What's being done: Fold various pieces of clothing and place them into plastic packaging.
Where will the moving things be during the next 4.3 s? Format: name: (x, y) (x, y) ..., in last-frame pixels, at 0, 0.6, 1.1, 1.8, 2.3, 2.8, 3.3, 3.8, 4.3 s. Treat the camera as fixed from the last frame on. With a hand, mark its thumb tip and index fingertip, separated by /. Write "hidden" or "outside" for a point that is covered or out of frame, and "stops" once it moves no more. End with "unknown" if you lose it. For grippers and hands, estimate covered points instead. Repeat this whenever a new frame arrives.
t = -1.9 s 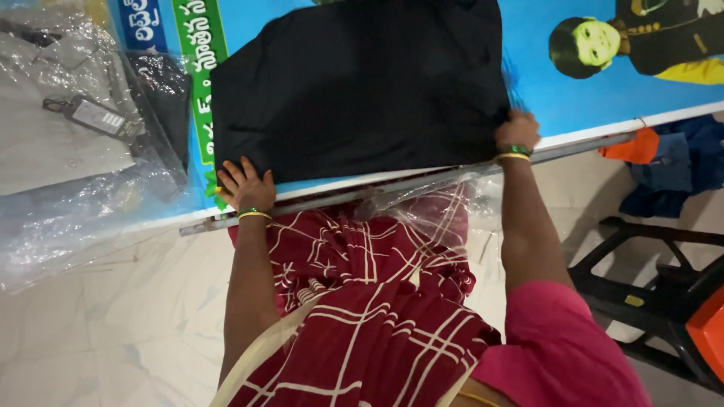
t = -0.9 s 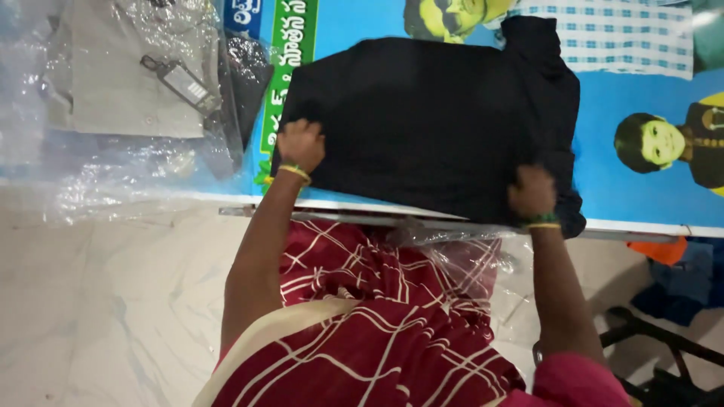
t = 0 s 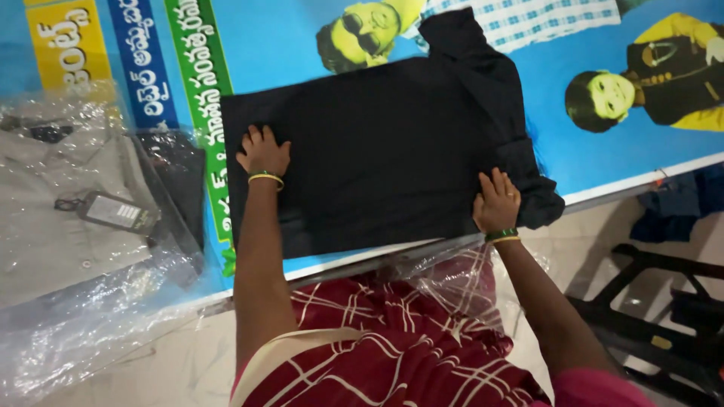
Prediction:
black printed T-shirt: (379, 153) (381, 149) (394, 148) (392, 157) (385, 149) (393, 149) (392, 143) (383, 144) (393, 143)
left hand: (287, 144)/(264, 125) (316, 200)/(305, 182) (323, 240)/(301, 213) (339, 249)/(322, 229) (372, 240)/(355, 212) (371, 238)/(354, 210) (369, 236)/(352, 208) (366, 237)/(349, 208) (341, 225)/(329, 205)
right hand: (478, 194)/(481, 172) (486, 186)/(488, 164) (472, 191)/(472, 171) (530, 158)/(528, 154) (531, 125)/(533, 114) (550, 110)/(551, 89) (551, 136)/(538, 136) (545, 160)/(534, 155) (547, 154)/(541, 148)

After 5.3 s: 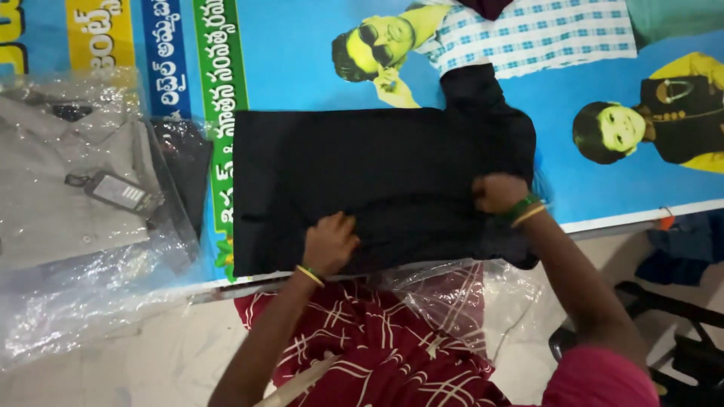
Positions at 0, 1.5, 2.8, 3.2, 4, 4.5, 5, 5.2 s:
black printed T-shirt: (385, 187) (403, 221) (386, 194) (396, 186) (399, 184) (402, 185) (390, 193) (389, 191)
left hand: (354, 236)/(347, 216) (262, 235)/(263, 226) (309, 193)/(283, 172) (295, 184)/(279, 160) (298, 183)/(275, 157) (334, 200)/(319, 178) (499, 241)/(515, 229) (506, 230)/(517, 220)
right hand: (480, 192)/(476, 181) (589, 238)/(595, 227) (544, 193)/(544, 192) (571, 146)/(573, 135) (569, 168)/(581, 157) (524, 226)/(527, 220) (540, 206)/(546, 199) (548, 206)/(552, 202)

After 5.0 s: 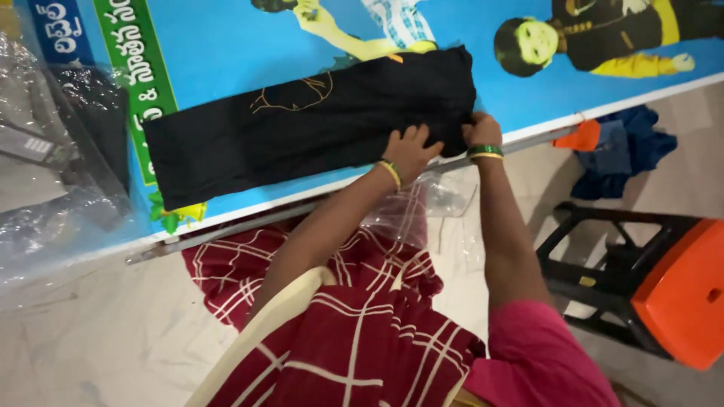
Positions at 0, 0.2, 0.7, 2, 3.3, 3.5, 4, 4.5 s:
black printed T-shirt: (315, 127) (314, 126) (321, 119) (306, 140) (312, 110) (302, 115) (305, 126) (299, 128)
left hand: (424, 158)/(439, 145) (432, 148)/(443, 137) (437, 142)/(439, 137) (401, 100)/(405, 89) (199, 156)/(192, 146) (151, 168)/(147, 168) (156, 168)/(150, 164) (146, 156)/(150, 167)
right hand: (466, 123)/(471, 114) (472, 121)/(476, 116) (492, 103)/(490, 96) (452, 78)/(454, 71) (377, 114)/(377, 87) (366, 128)/(366, 98) (364, 146)/(363, 113) (357, 153)/(352, 128)

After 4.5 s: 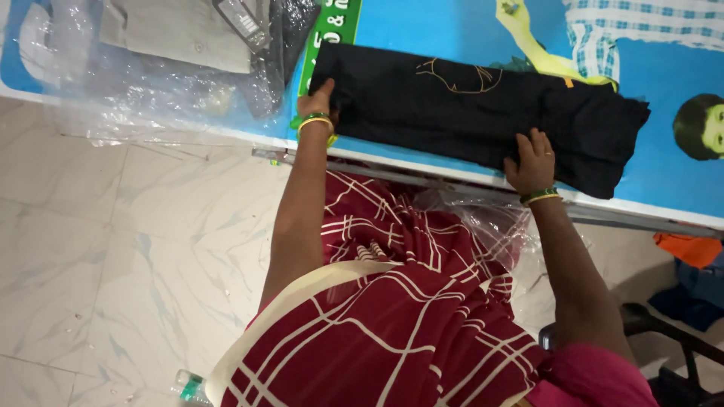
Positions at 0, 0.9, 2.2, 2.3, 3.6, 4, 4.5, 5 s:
black printed T-shirt: (473, 113) (474, 116) (477, 112) (474, 111) (546, 128) (540, 122) stops
left hand: (331, 79)/(323, 90) (354, 117)/(356, 104) (331, 79)/(330, 70) (355, 85)/(347, 65) (462, 73)/(458, 54) (426, 117)/(413, 107) (390, 147)/(375, 121) (441, 129)/(425, 118)
right hand: (507, 159)/(518, 134) (418, 130)/(415, 116) (444, 126)/(443, 113) (456, 138)/(457, 118) (538, 105)/(515, 104) (519, 118)/(519, 120) (549, 117)/(564, 100) (509, 137)/(519, 112)

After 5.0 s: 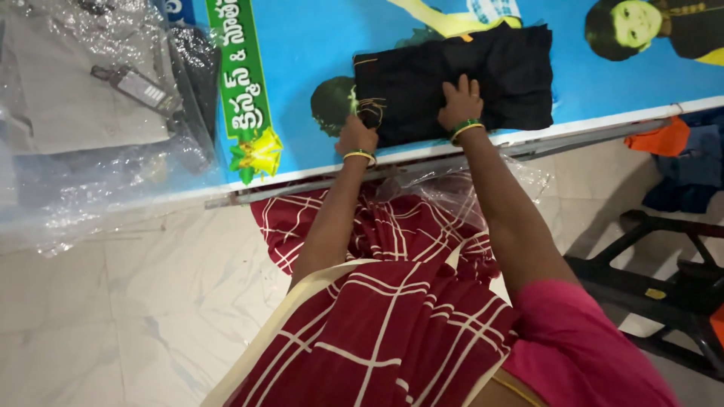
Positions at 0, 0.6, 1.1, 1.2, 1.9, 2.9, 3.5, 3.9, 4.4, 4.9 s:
black printed T-shirt: (455, 86) (394, 107) (412, 105) (417, 104) (420, 104) (396, 107) stops
clear plastic bag: (464, 192) (464, 192) (464, 192) (464, 192) (464, 192) (485, 223) (282, 103) (307, 116) (359, 93) (361, 101)
left hand: (373, 126)/(356, 120) (322, 112)/(322, 104) (425, 138)/(418, 125) (397, 136)/(383, 125) (350, 158)/(337, 135) (428, 197)/(434, 194) (290, 139)/(296, 138) (301, 147)/(301, 147) (357, 153)/(336, 139) (291, 143)/(296, 149)
right hand: (443, 110)/(444, 83) (378, 76)/(363, 86) (442, 89)/(441, 85) (449, 88)/(448, 81) (445, 104)/(467, 94) (513, 106)/(509, 91) (403, 124)/(404, 114) (359, 139)/(375, 109) (367, 122)/(371, 104) (417, 115)/(416, 107)

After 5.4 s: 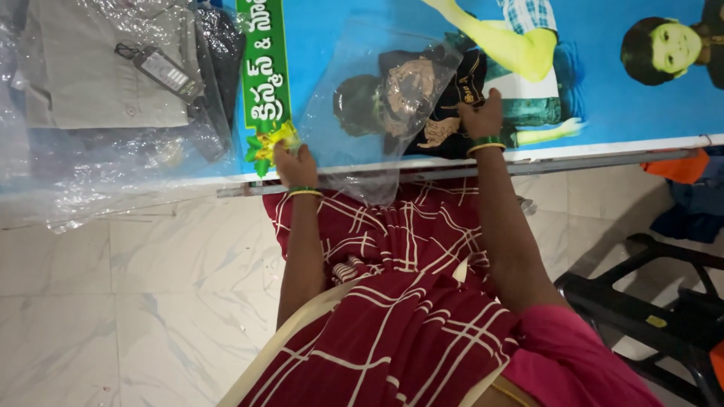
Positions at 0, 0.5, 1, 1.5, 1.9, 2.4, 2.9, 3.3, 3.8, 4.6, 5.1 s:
black printed T-shirt: (436, 102) (446, 103) (457, 102) (459, 99) (473, 99) (472, 95) (472, 108) (419, 120) (428, 126) (431, 102) (420, 105)
clear plastic bag: (373, 102) (350, 118) (341, 116) (340, 113) (330, 115) (316, 116) (327, 109) (322, 100) (348, 67) (387, 51) (371, 46)
left hand: (306, 143)/(284, 139) (395, 169)/(365, 140) (354, 165)/(365, 135) (386, 113)/(367, 121) (385, 151)/(374, 143) (378, 132)/(376, 129) (368, 121)/(376, 107) (362, 111)/(373, 100) (404, 124)/(412, 121) (475, 152)/(483, 123) (336, 44)/(358, 26)
right hand: (463, 102)/(494, 86) (456, 116)/(480, 92) (461, 104)/(463, 86) (428, 127)/(446, 94) (467, 104)/(477, 91) (466, 106)/(476, 90) (469, 126)/(476, 101) (423, 148)/(423, 124) (419, 145)/(421, 111) (464, 109)/(454, 82) (430, 105)/(447, 62)

